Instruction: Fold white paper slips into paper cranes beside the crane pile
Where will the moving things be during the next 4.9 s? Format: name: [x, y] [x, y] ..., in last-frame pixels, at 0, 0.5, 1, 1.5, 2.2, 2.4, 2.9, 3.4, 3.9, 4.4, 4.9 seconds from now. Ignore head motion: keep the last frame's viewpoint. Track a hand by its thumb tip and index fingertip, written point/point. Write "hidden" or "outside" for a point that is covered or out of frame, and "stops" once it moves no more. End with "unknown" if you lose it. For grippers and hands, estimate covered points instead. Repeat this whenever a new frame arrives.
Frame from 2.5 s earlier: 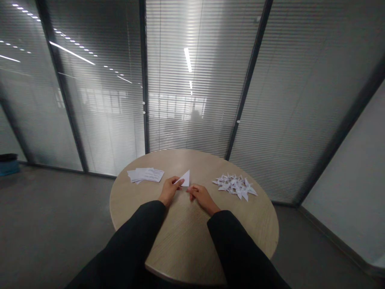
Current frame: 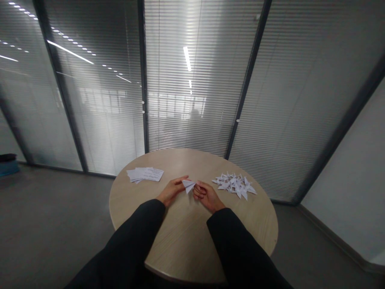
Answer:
right hand: [196, 182]/[202, 191] [195, 181]/[196, 190] [192, 185]/[193, 186] [192, 186]/[188, 181] [189, 188]/[188, 182] [189, 188]/[188, 183] [184, 193]/[186, 180] [194, 180]/[193, 179] [195, 183]/[196, 179] [194, 186]/[194, 182] [193, 185]/[193, 182]

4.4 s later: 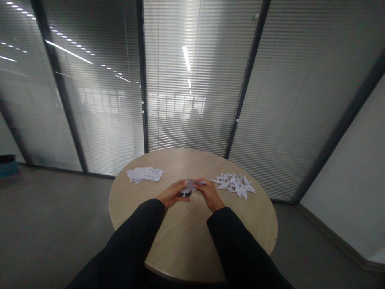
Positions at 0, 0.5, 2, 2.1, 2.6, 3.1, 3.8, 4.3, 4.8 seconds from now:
white folded paper slip: [190, 187] [191, 187] [194, 187] [194, 187] [194, 189] [191, 194] [192, 195] [201, 189] [201, 187]
left hand: [188, 182]/[192, 183] [187, 183]/[193, 186] [192, 188]/[193, 189] [191, 186]/[192, 188] [190, 187]/[190, 190] [191, 188]/[191, 190] [191, 188]/[190, 191] [191, 189]/[190, 194] [190, 189]/[189, 177]
right hand: [194, 185]/[194, 181] [193, 185]/[193, 181] [192, 184]/[195, 174] [192, 184]/[195, 177] [201, 177]/[203, 176] [196, 180]/[194, 180] [195, 181]/[196, 185] [206, 176]/[207, 180] [209, 176]/[209, 180]

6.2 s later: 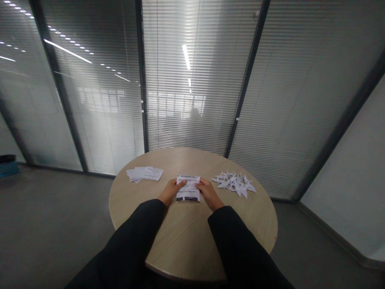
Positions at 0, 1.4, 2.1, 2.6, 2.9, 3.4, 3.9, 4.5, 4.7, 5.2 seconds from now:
left hand: [188, 181]/[188, 183] [187, 179]/[188, 175] [191, 185]/[189, 185] [190, 182]/[186, 182] [188, 180]/[179, 184] [188, 181]/[179, 184] [191, 185]/[189, 184] [191, 186]/[189, 183] [189, 186]/[184, 175] [188, 181]/[185, 180]
right hand: [194, 185]/[190, 179] [193, 182]/[196, 183] [195, 180]/[199, 176] [194, 180]/[198, 178] [194, 180]/[197, 178] [194, 181]/[197, 179] [194, 181]/[197, 179] [194, 181]/[197, 179] [193, 182]/[195, 179] [192, 184]/[192, 182]

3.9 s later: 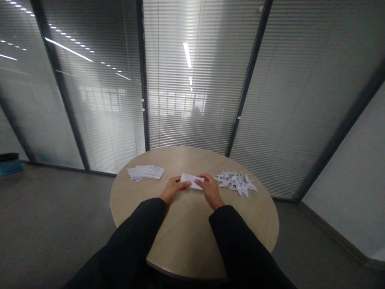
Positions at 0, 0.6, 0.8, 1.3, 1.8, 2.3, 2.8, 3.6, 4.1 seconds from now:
white folded paper slip: [192, 181] [192, 181] [191, 181] [189, 182] [188, 183] [190, 186] [193, 192] [193, 192] [187, 191]
left hand: [191, 183]/[190, 183] [191, 185]/[190, 182] [190, 185]/[185, 173] [188, 180]/[186, 179] [188, 180]/[185, 179] [190, 183]/[186, 182] [193, 190]/[189, 187] [192, 185]/[187, 186] [185, 177]/[183, 182]
right hand: [195, 180]/[198, 178] [194, 180]/[197, 177] [194, 181]/[196, 178] [192, 183]/[193, 181] [192, 184]/[192, 182] stops

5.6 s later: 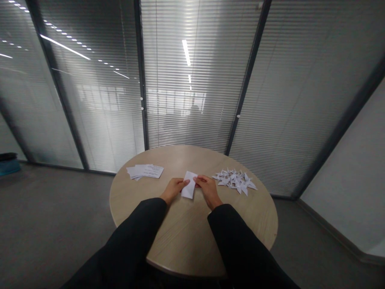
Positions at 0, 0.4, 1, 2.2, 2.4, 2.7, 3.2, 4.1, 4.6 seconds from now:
white folded paper slip: [189, 185] [186, 180] [186, 180] [188, 177] [187, 177] [188, 178] [189, 175] [195, 183] [193, 186]
left hand: [191, 181]/[189, 188] [187, 176]/[186, 183] [187, 176]/[183, 184] [188, 178]/[186, 185] [188, 178]/[186, 185] [188, 178]/[185, 185] [187, 176]/[184, 185] [189, 181]/[190, 178] [189, 182]/[189, 183]
right hand: [194, 178]/[194, 179] [190, 181]/[191, 179] [187, 184]/[188, 187] [189, 184]/[189, 186] [189, 185]/[189, 186] [188, 185]/[189, 187] [189, 183]/[189, 185] [194, 179]/[195, 177] [192, 179]/[192, 179]

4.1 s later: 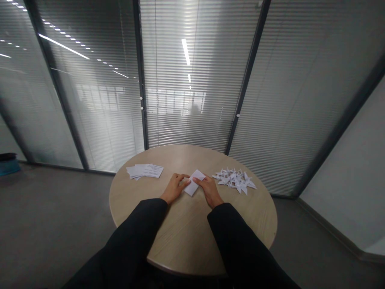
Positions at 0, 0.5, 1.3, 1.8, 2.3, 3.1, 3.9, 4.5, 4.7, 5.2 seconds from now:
white folded paper slip: [194, 182] [193, 186] [190, 184] [197, 181] [201, 177] [195, 177] [183, 178] [184, 178] [185, 179] [188, 181]
left hand: [189, 181]/[190, 178] [189, 181]/[189, 183] [187, 180]/[187, 182] [188, 180]/[187, 182] [182, 175]/[182, 174] [193, 186]/[191, 177] [183, 174]/[182, 172] [186, 178]/[187, 176] [187, 180]/[188, 176] [185, 172]/[190, 179]
right hand: [194, 178]/[194, 176] [192, 179]/[192, 178] [198, 175]/[196, 174] [200, 174]/[200, 176] [209, 172]/[209, 174] unknown

